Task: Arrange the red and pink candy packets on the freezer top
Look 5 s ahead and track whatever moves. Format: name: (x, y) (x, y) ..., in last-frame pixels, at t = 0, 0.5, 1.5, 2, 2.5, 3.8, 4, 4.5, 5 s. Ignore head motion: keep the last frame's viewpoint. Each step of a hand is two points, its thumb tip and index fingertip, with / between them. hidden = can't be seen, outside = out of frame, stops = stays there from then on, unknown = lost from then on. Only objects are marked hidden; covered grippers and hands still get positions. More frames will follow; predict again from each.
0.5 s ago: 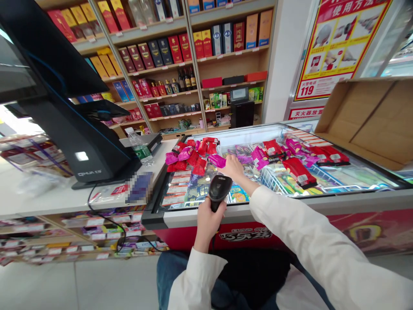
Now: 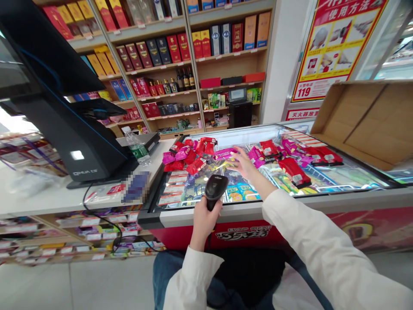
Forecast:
pink candy packet: (225, 154) (227, 163) (232, 162) (270, 173) (271, 177) stops
red candy packet: (196, 166) (196, 166) (196, 166) (196, 166) (196, 166) (228, 156) (227, 156) (225, 157) (238, 151)
right hand: (229, 154)/(233, 149) (226, 154)/(229, 157) (225, 159)/(229, 155) (268, 166)/(271, 161) (207, 168)/(195, 158) (227, 156)/(228, 154) (226, 158)/(228, 155) (224, 161)/(227, 158) (234, 153)/(240, 146)

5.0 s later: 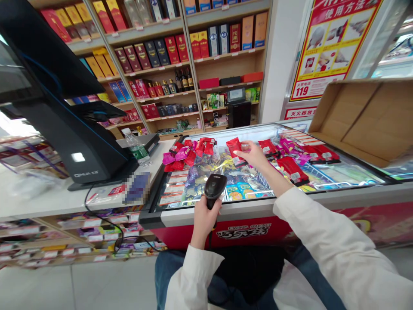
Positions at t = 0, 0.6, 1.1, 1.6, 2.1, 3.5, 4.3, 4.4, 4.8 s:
black barcode scanner: (214, 188) (212, 187) (214, 189) (214, 189) (214, 188) (212, 187) (215, 192) (215, 194) (218, 198)
red candy packet: (236, 151) (290, 167) (300, 174) stops
red candy packet: hidden (207, 149) (206, 149) (209, 157) (218, 159) (265, 144) (281, 152) (282, 153) (289, 156)
left hand: (220, 197)/(217, 203) (218, 195)/(216, 201) (218, 199)/(215, 204) (218, 199)/(215, 204) (218, 198)/(215, 204) (218, 196)/(216, 203) (217, 202)/(217, 208) (218, 204)/(217, 210) (216, 210)/(216, 215)
right hand: (233, 152)/(238, 146) (272, 157)/(275, 152) (211, 150)/(207, 145) (215, 157)/(211, 150) (213, 160)/(216, 162) (257, 147)/(267, 148) (216, 137)/(215, 133) (211, 140)/(211, 136) (209, 146)/(211, 141)

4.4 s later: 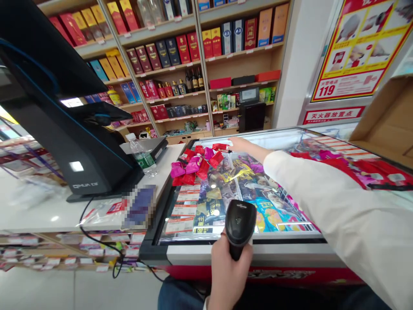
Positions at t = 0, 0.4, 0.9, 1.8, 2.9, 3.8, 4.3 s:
black barcode scanner: (239, 224) (241, 228) (240, 219) (237, 217) (223, 225) (229, 225) (231, 243)
red candy packet: (321, 167) (328, 172) stops
red candy packet: (221, 147) (223, 149) (242, 156) (254, 183) (325, 228) stops
red candy packet: (216, 159) (216, 159) (216, 159) (216, 159) (216, 159) (230, 168) (229, 170)
left hand: (244, 242)/(242, 249) (240, 247)/(240, 254) (246, 236)/(242, 242) (245, 234)/(242, 238) (231, 241)/(228, 241) (237, 244)/(230, 247) (244, 265)/(239, 258)
right hand: (227, 147)/(227, 141) (224, 153)/(226, 147) (234, 159)/(235, 158) (241, 174)/(239, 171) (244, 166)/(236, 159) (238, 164)/(233, 164) (233, 172)/(227, 170)

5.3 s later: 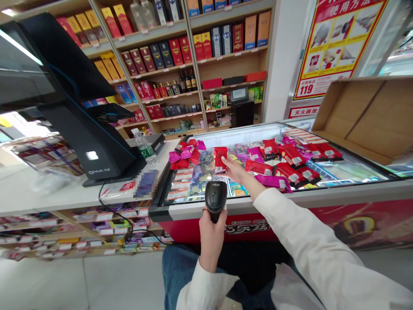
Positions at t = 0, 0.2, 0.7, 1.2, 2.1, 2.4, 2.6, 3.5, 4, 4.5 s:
black barcode scanner: (216, 198) (215, 197) (215, 201) (208, 202) (206, 202) (209, 202) stops
red candy packet: (221, 159) (219, 159) (253, 153) (254, 157) (256, 164) stops
pink candy packet: (200, 146) (200, 146) (200, 146) (200, 146) (208, 147) (214, 161) (215, 161) (216, 160) (215, 160) (222, 146)
left hand: (223, 207)/(220, 210) (222, 207)/(220, 209) (221, 209)/(219, 211) (214, 209)/(213, 214) (213, 209)/(212, 213) (216, 209)/(214, 212) stops
right hand: (219, 158)/(218, 158) (218, 159)/(217, 159) (248, 155)/(253, 153) (209, 156)/(205, 150) (206, 146)/(206, 149) (218, 148)/(213, 161) (211, 154)/(213, 161) (215, 158)/(215, 159) (214, 160)/(215, 160) (223, 149)/(225, 148)

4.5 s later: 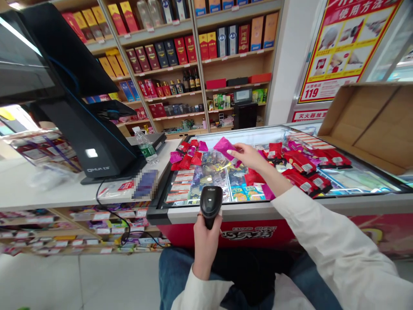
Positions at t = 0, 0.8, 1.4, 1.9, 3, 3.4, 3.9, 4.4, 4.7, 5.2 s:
black barcode scanner: (210, 203) (206, 207) (210, 205) (211, 204) (212, 205) (212, 205) (203, 207) (200, 209) (208, 206) (213, 205)
pink candy packet: (226, 149) (261, 158) stops
red candy packet: (196, 158) (196, 159) (213, 158) (221, 163) (268, 142) (274, 150) (282, 160) stops
red candy packet: hidden hidden (185, 162) (185, 162) (185, 162) (185, 162) (185, 162) (193, 163) (210, 161) (214, 163)
left hand: (219, 212)/(216, 218) (213, 215)/(211, 220) (217, 214)/(215, 218) (219, 213)/(216, 219) (221, 213)/(218, 219) (218, 213)/(216, 217) (210, 215)/(209, 220) (206, 215)/(205, 221) (215, 214)/(213, 219) (221, 213)/(218, 217)
right hand: (226, 152)/(229, 150) (205, 157)/(194, 153) (209, 156)/(215, 154) (215, 160)/(219, 158) (259, 142)/(268, 143) unknown

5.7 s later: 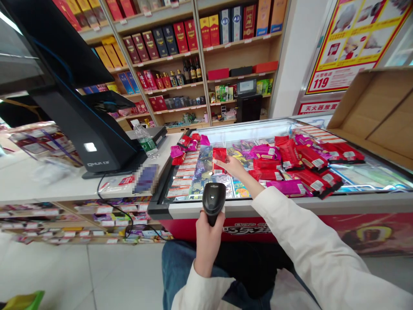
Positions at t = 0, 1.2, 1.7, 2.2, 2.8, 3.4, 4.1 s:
black barcode scanner: (214, 201) (188, 210) (192, 209) (211, 204) (218, 199) (215, 200) (203, 205)
red candy packet: (219, 160) (245, 157) stops
pink candy packet: (177, 152) (176, 152) (177, 152) (221, 163) (223, 162) (231, 147) (239, 148)
left hand: (222, 209)/(219, 214) (195, 217)/(195, 225) (200, 216)/(199, 223) (218, 214)/(216, 218) (225, 209)/(223, 214) (222, 210)/(220, 214) (210, 213)/(208, 218)
right hand: (213, 161)/(215, 163) (171, 159)/(183, 149) (178, 157)/(180, 145) (221, 151)/(221, 154) (224, 152)/(222, 151) (231, 137)/(227, 138) (201, 151)/(195, 149)

